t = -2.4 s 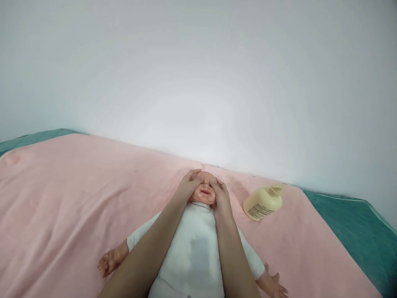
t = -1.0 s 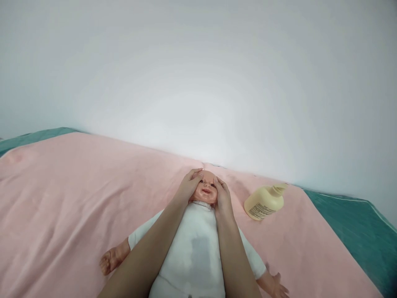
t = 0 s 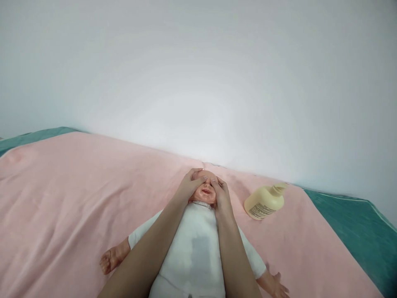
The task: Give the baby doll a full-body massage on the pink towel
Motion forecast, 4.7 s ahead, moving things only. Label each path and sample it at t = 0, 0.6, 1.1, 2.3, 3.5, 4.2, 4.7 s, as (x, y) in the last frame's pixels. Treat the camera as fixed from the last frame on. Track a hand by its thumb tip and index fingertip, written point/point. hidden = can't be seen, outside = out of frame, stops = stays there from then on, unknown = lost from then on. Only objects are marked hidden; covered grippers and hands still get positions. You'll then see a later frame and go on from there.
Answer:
left hand: (206, 177)/(202, 169) (199, 171)/(202, 168) (206, 176)/(202, 169) (204, 176)/(202, 169) (204, 178)/(204, 173) (203, 195)/(193, 174) (198, 188)/(192, 173)
right hand: (212, 179)/(216, 176) (215, 179)/(215, 176) (211, 179)/(215, 176) (211, 179)/(214, 175) (214, 188)/(216, 177) (206, 196)/(221, 181) (213, 192)/(219, 181)

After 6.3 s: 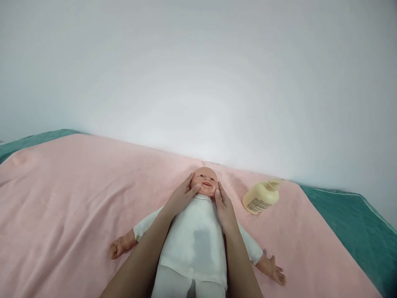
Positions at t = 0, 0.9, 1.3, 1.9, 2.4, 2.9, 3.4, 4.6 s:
right hand: (216, 187)/(219, 180) (216, 187)/(219, 180) (212, 188)/(219, 181) (211, 189)/(219, 180) (216, 187)/(219, 181) (208, 190)/(218, 180) (217, 187)/(219, 180) (218, 186)/(219, 180)

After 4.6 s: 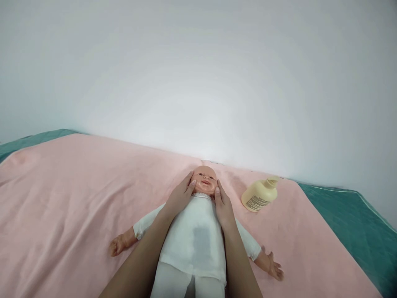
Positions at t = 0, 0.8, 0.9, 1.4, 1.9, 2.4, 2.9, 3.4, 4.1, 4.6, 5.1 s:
left hand: (195, 179)/(193, 170) (199, 185)/(193, 170) (198, 183)/(193, 170) (194, 179)/(194, 170) (216, 169)/(216, 177) (271, 172)/(270, 186) (270, 173)/(274, 189) (250, 193)/(253, 179) (227, 275)/(224, 213) (164, 197)/(174, 208) (185, 217)/(192, 224)
right hand: (217, 184)/(218, 178) (212, 187)/(218, 178) (214, 186)/(218, 178) (219, 185)/(216, 179) (275, 194)/(271, 178) (273, 199)/(280, 178) (269, 196)/(274, 176) (262, 190)/(249, 173) (234, 198)/(193, 190) (189, 257)/(177, 253) (197, 237)/(208, 202)

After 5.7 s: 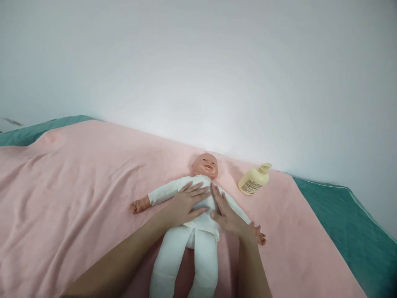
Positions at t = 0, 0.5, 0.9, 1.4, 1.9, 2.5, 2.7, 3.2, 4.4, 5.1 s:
left hand: (206, 210)/(213, 195) (185, 183)/(190, 177) (180, 183)/(187, 178) (189, 183)/(193, 179) (210, 232)/(212, 229) (203, 202)/(208, 187) (194, 190)/(199, 180) (182, 188)/(190, 178) (213, 229)/(220, 226) (191, 186)/(195, 177)
right hand: (206, 213)/(212, 183) (197, 217)/(197, 189) (185, 221)/(179, 207) (204, 197)/(209, 181) (217, 190)/(212, 180) (213, 193)/(210, 181) (208, 198)/(205, 184) (188, 216)/(182, 201) (212, 196)/(212, 182) (210, 197)/(211, 182)

